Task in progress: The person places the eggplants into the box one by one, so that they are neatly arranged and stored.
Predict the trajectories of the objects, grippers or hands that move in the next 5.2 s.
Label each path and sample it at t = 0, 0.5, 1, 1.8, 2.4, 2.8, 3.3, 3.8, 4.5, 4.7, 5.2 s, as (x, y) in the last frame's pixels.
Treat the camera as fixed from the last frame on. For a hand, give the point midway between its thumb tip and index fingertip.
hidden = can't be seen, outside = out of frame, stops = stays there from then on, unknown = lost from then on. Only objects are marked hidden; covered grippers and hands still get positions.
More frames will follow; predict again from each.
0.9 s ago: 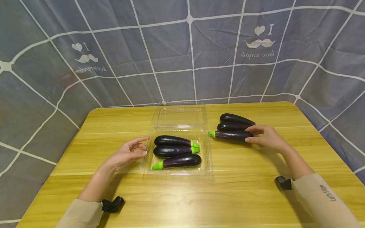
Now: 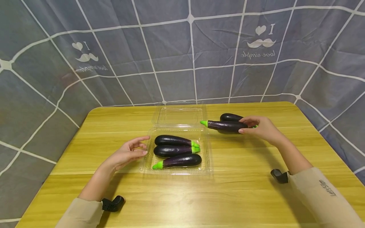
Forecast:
dark purple eggplant with green stem: (225, 127) (210, 124) (195, 128) (182, 133) stops
right hand: (238, 126) (223, 124) (208, 127) (194, 132) (190, 134) (190, 135) (190, 135) (190, 135) (203, 128) (210, 128) (227, 128)

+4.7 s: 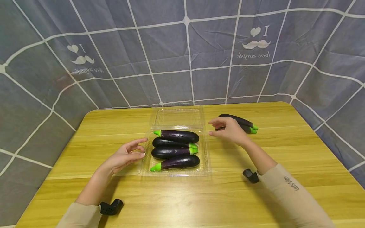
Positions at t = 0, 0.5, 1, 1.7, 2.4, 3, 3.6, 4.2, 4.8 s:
dark purple eggplant with green stem: (244, 129) (244, 129) (244, 129) (244, 129) (233, 127) (233, 128) (232, 131) (230, 132) (229, 133)
right hand: (207, 128) (224, 128) (235, 126) (241, 126) (240, 127) (240, 129) (239, 131) (239, 136) (240, 136)

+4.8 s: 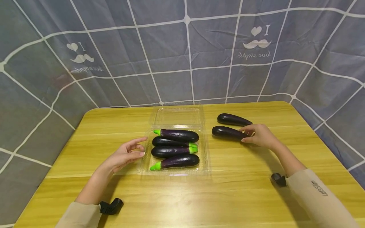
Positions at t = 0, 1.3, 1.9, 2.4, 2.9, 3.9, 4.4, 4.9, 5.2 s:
dark purple eggplant with green stem: (230, 133) (215, 133) (202, 133) (191, 135) (183, 139) (172, 143) stops
right hand: (240, 136) (226, 137) (212, 136) (201, 136) (192, 140) (180, 143) stops

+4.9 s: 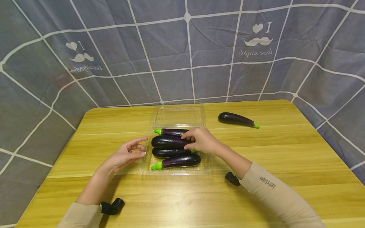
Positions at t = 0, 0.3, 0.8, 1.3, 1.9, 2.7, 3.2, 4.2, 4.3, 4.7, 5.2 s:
right hand: (181, 144) (180, 144) (182, 145) (191, 140) (204, 135) (229, 129) (241, 127) (247, 125) (247, 124) (244, 121) (242, 118)

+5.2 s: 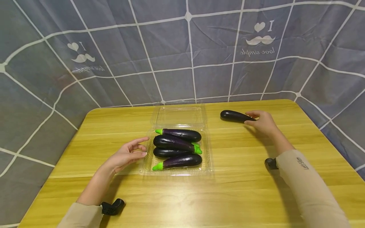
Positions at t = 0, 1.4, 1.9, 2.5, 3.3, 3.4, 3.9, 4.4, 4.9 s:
dark purple eggplant with green stem: (238, 117) (236, 117) (236, 118) (236, 118) (234, 119) (234, 120) (232, 125) (227, 129) (220, 133)
right hand: (244, 118) (243, 117) (242, 119) (242, 119) (242, 121) (241, 122) (241, 126) (237, 131) (230, 135)

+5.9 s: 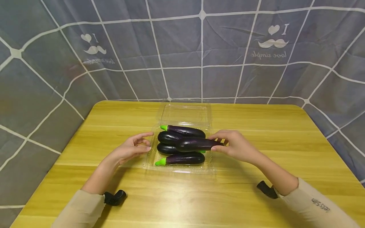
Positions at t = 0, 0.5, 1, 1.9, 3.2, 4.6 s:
dark purple eggplant with green stem: (199, 144) (181, 148) (179, 150) stops
right hand: (208, 145) (192, 149) (184, 151) (182, 152) (204, 128) (210, 125)

